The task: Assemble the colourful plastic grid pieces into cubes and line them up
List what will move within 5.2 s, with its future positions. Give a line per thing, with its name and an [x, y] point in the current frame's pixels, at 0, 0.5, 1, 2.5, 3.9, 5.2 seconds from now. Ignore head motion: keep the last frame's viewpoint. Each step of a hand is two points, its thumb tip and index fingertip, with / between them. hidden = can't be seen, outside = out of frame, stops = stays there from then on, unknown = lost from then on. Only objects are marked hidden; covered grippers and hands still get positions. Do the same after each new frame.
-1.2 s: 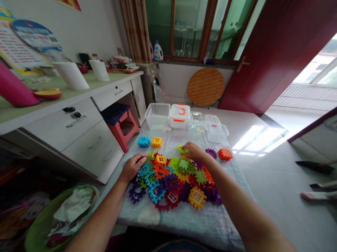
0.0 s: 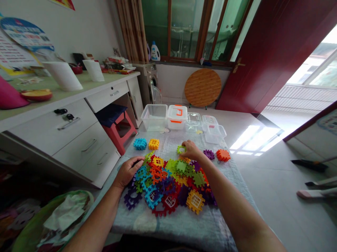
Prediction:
lime green open frame piece: [181, 150] [179, 147] [164, 147] stops
green lattice piece: [181, 167] [181, 167] hidden [186, 154] [190, 152] [189, 151]
right hand: [181, 155]/[182, 147] [181, 152]/[181, 146] [165, 151]/[166, 145] [189, 157]/[187, 160] [195, 148]/[191, 149] [191, 155]/[189, 148]

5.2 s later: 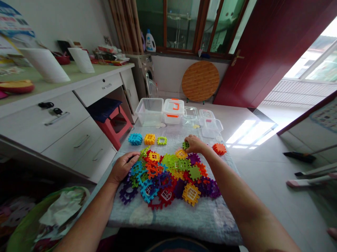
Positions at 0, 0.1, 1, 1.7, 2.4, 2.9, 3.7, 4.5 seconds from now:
green lattice piece: [186, 146] [190, 140] [194, 147] stops
purple gear-edged piece: hidden hidden [193, 159] [193, 159] [193, 159] [193, 158] [201, 159] hidden
right hand: [188, 150]/[186, 143] [191, 145]/[188, 138] [205, 151]/[200, 144] [206, 151]/[201, 145] [196, 149]/[193, 143] [197, 157]/[196, 152] [208, 163]/[204, 156] [195, 158]/[192, 156]

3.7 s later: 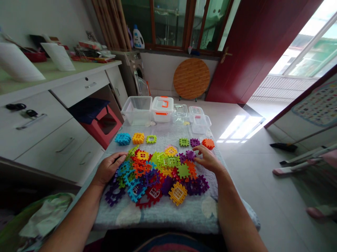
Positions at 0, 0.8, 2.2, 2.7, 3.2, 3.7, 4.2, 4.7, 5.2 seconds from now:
purple gear-edged piece: [191, 155] hidden [189, 155] [202, 148] [196, 155] [196, 140] stops
right hand: [197, 158]/[193, 151] [184, 154]/[182, 152] [185, 160]/[184, 151] [198, 153]/[197, 144] [194, 161]/[194, 154] [197, 145]/[196, 138] [196, 147]/[193, 140] [196, 147]/[195, 136] [207, 181]/[203, 180]

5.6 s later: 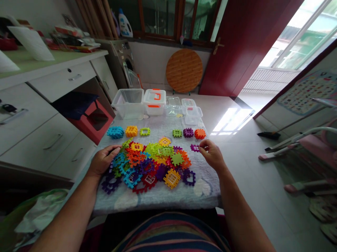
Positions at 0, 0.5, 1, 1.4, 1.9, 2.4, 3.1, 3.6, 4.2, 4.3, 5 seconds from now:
green piece with white window: [167, 151] [167, 151] [168, 151] [175, 148] [177, 146] [175, 150] hidden hidden hidden hidden hidden
solid green square piece: [177, 159] [177, 159] [177, 159] [177, 159] [177, 159] [178, 159] [179, 145] [176, 132] stops
right hand: [200, 149]/[200, 149] [185, 163]/[180, 155] [171, 152]/[169, 152] [178, 145]/[177, 142] [176, 151]/[175, 141] [182, 165]/[173, 156] [180, 152]/[176, 143] [178, 136]/[176, 131] [178, 136]/[177, 127] [182, 140]/[180, 135] [184, 154]/[181, 152]

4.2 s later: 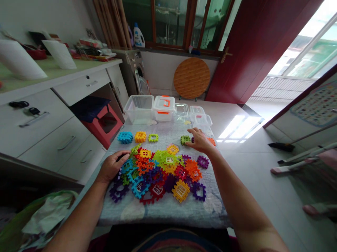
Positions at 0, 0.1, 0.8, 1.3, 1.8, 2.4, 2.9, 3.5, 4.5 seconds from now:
yellow piece with white window: [181, 190] [181, 190] [181, 190] [181, 190] [181, 190] [181, 192] [187, 178] [183, 167] [181, 165]
right hand: [187, 144]/[186, 135] [191, 148]/[189, 143] [193, 164]/[190, 162] [193, 172]/[192, 164] [198, 163]/[197, 159] [183, 190]/[186, 181] [185, 176]/[185, 171] [185, 167]/[185, 171] [175, 169]/[175, 156]

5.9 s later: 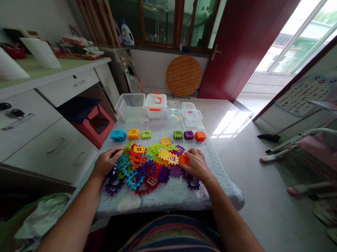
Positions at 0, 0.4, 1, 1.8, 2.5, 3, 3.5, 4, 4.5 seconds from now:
solid orange square piece: [184, 160] [185, 159] [197, 158] [198, 159] [198, 159] [202, 134] stops
right hand: [183, 164]/[184, 158] [189, 156]/[188, 154] [201, 164]/[197, 157] [198, 164]/[194, 154] [199, 164]/[195, 157] [202, 139]/[201, 132] [200, 143]/[198, 132] [201, 139]/[200, 132] [193, 156]/[192, 148]

